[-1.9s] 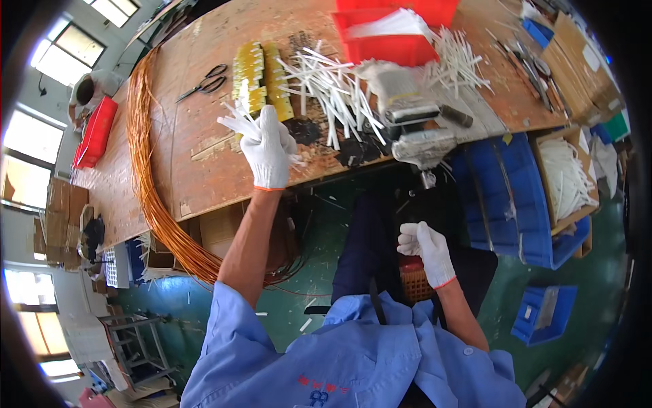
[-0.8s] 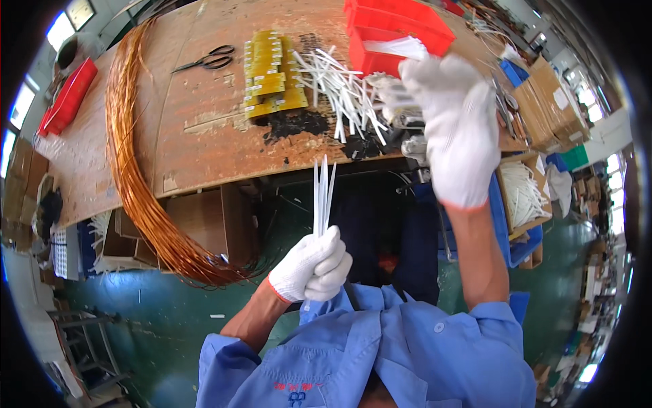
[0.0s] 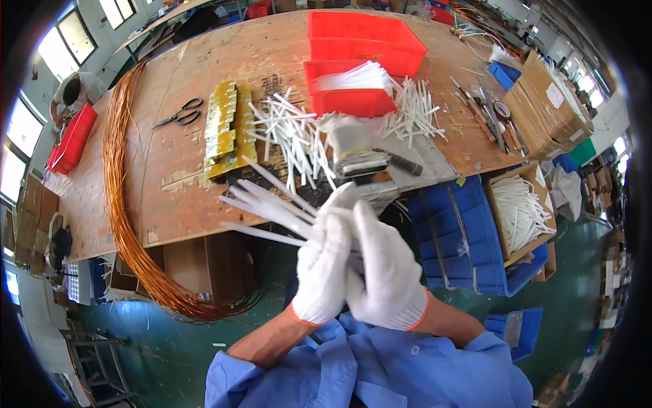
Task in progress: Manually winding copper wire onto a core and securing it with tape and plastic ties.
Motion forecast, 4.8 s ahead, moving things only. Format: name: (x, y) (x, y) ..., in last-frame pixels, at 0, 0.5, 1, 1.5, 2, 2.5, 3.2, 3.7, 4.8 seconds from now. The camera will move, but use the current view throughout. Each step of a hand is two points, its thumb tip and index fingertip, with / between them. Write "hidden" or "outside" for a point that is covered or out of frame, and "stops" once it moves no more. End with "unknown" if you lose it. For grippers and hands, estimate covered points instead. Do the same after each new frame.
bunch of white cable ties: (287, 216) (361, 74) hidden hidden hidden hidden hidden hidden hidden
dark core with yellow end plates: (219, 146) (219, 146) (219, 146) (224, 140) (318, 146) (368, 158) (362, 164) (365, 164) (371, 171)
metal vise handle: (372, 230) (372, 230) (372, 230) (372, 230) (379, 226) (349, 238) (406, 218) (327, 231) (381, 227)
left hand: (335, 216)/(349, 193) (356, 137)/(355, 126) (219, 150)/(212, 134) (215, 152)/(222, 130) (311, 145)/(322, 123) (370, 171)/(361, 143) (360, 176)/(349, 145) (361, 177)/(349, 145) (153, 228)/(140, 220)
right hand: (346, 263)/(365, 202) (390, 77)/(387, 72) (406, 80)/(400, 76) (398, 220)/(393, 209) (399, 228)/(387, 215) (349, 233)/(340, 225) (349, 272)/(349, 250) (342, 253)/(349, 234) (395, 268)/(390, 263)

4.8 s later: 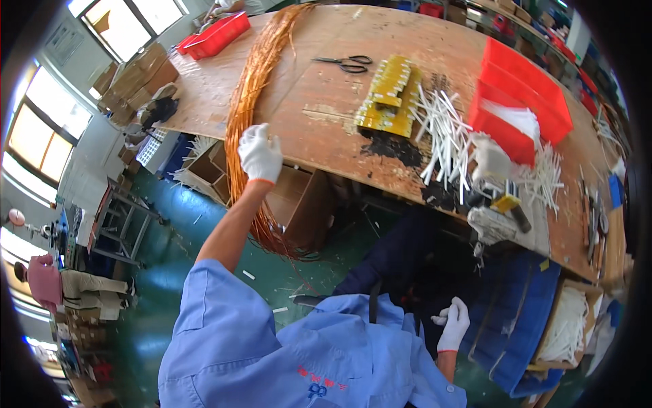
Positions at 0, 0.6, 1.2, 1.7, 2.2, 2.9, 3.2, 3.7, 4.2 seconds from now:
length of copper wire: hidden (271, 128) (214, 100) (326, 185) (394, 238) (388, 253) (386, 263) (402, 224) (415, 264)
left hand: (275, 138)/(266, 124) (273, 144)/(267, 154) (208, 91)/(208, 97) outside (320, 47)/(314, 54) (335, 149)/(346, 155) (308, 146)/(326, 151) (410, 214)/(430, 234) (400, 159)/(417, 184)
right hand: (455, 305)/(453, 299) (443, 295)/(441, 290) (424, 286)/(423, 280) (326, 276)/(307, 243) outside (430, 331)/(426, 331) (443, 379)/(439, 380) (428, 292)/(426, 283) (424, 284)/(425, 280)

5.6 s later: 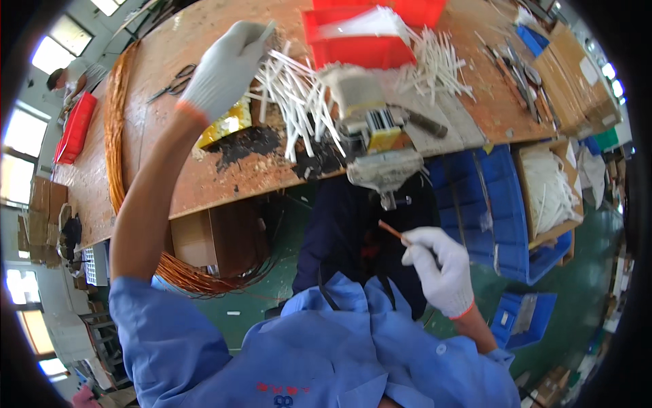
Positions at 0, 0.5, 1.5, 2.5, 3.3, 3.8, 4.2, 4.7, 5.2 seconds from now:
length of copper wire: (394, 233) (359, 266) (364, 280) (351, 286) (352, 283) (353, 282) (341, 283) (355, 264) (269, 219)
white insulating sleeve: (266, 34) (322, 276) (348, 282) (256, 258) (255, 257) (259, 258) (248, 253) (233, 223) (300, 235)
left hand: (261, 49)/(266, 46) (334, 272)/(342, 245) (351, 293)/(359, 273) (336, 294)/(340, 274) (328, 289)/(337, 275) (327, 292)/(321, 284) (323, 285)/(307, 277) (309, 247)/(305, 238) (363, 276)/(369, 242)
right hand: (414, 250)/(404, 239) (382, 274)/(369, 261) (375, 289)/(372, 275) (365, 297)/(364, 286) (355, 296)/(351, 260) (351, 296)/(346, 255) (351, 290)/(350, 278) (391, 281)/(385, 273) (387, 281)/(383, 280)

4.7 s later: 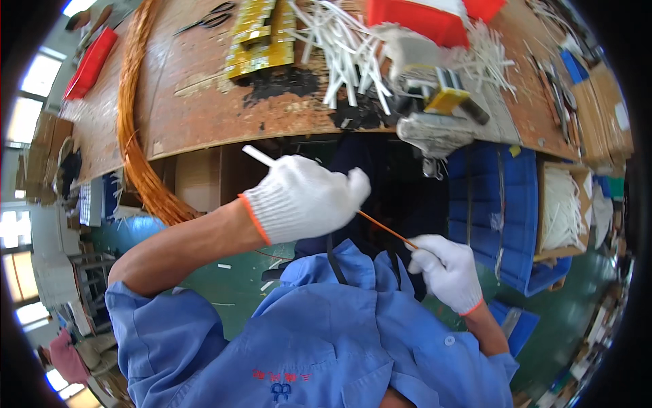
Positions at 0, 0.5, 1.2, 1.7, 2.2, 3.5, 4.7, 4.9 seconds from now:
length of copper wire: (385, 228) (299, 162) (296, 171) (439, 76) (422, 107) (478, 121) (466, 111) (465, 137)
white insulating sleeve: (262, 157) (331, 186) (328, 187) (415, 101) (437, 183) (421, 176) (419, 169) (423, 169)
single white cable tie: hidden hidden hidden hidden hidden (485, 24) (432, 178) (435, 179)
left hand: (341, 200)/(339, 189) (390, 243)/(404, 208) (391, 231)/(389, 220) (408, 110)/(401, 94) (420, 135)/(416, 118) (416, 141)/(412, 107) (428, 129)/(414, 98) (426, 128)/(418, 96)
right hand: (415, 255)/(411, 245) (414, 254)/(408, 252) (431, 242)/(420, 224) (470, 82)/(456, 66) (458, 124)/(452, 102) (583, 61)/(574, 46) (478, 112)/(482, 77) (480, 167)/(486, 161)

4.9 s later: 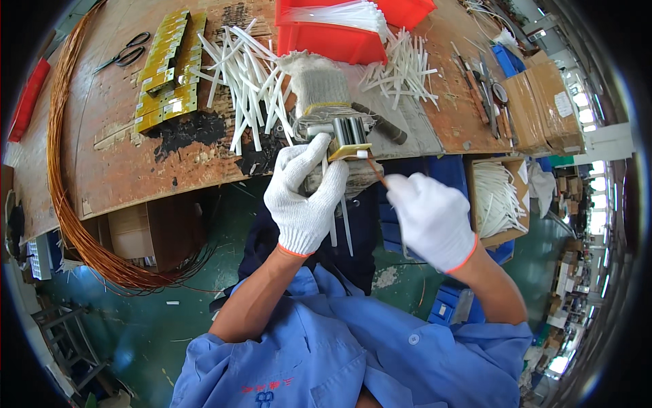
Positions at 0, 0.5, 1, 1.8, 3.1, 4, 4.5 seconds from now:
length of copper wire: (376, 170) (343, 176) (373, 169) (350, 185) (357, 179) (330, 155) (367, 183)
white insulating sleeve: (331, 214) (335, 190) (324, 174) (323, 170) (326, 226) stops
left hand: (333, 167)/(322, 136) (347, 185)/(296, 146) (336, 171)/(325, 135) (334, 166)/(328, 131) (332, 169)/(332, 135) (360, 166)/(328, 129) (375, 170)/(347, 127)
right hand: (394, 199)/(400, 192) (306, 152)/(309, 141) (390, 192)/(393, 181) (372, 235)/(376, 222) (362, 214)/(378, 212) (322, 206)/(321, 175) (382, 239)/(380, 224)

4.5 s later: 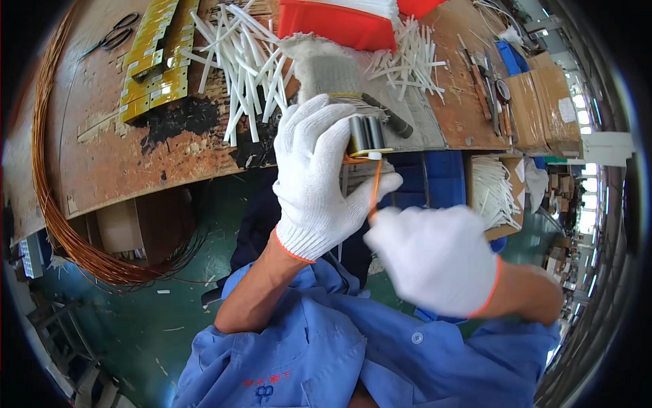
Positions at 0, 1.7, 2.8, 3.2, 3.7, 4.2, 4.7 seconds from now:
length of copper wire: (376, 184) (331, 142) (382, 181) (333, 142) (360, 158) (339, 149) (460, 208)
single white cable tie: hidden (337, 238) (341, 220) (342, 225) (343, 230) (337, 235) (345, 239)
left hand: (384, 169)/(358, 123) (355, 156)/(336, 125) (349, 158)/(343, 125) (356, 179)/(333, 137) (366, 169)/(343, 128) (364, 160)/(327, 128) (369, 167)/(333, 138)
right hand: (389, 244)/(388, 228) (321, 107)/(346, 111) (394, 241)/(410, 247) (316, 205)/(321, 185) (397, 204)/(401, 204) (360, 110)/(373, 127) (314, 135)/(322, 128)

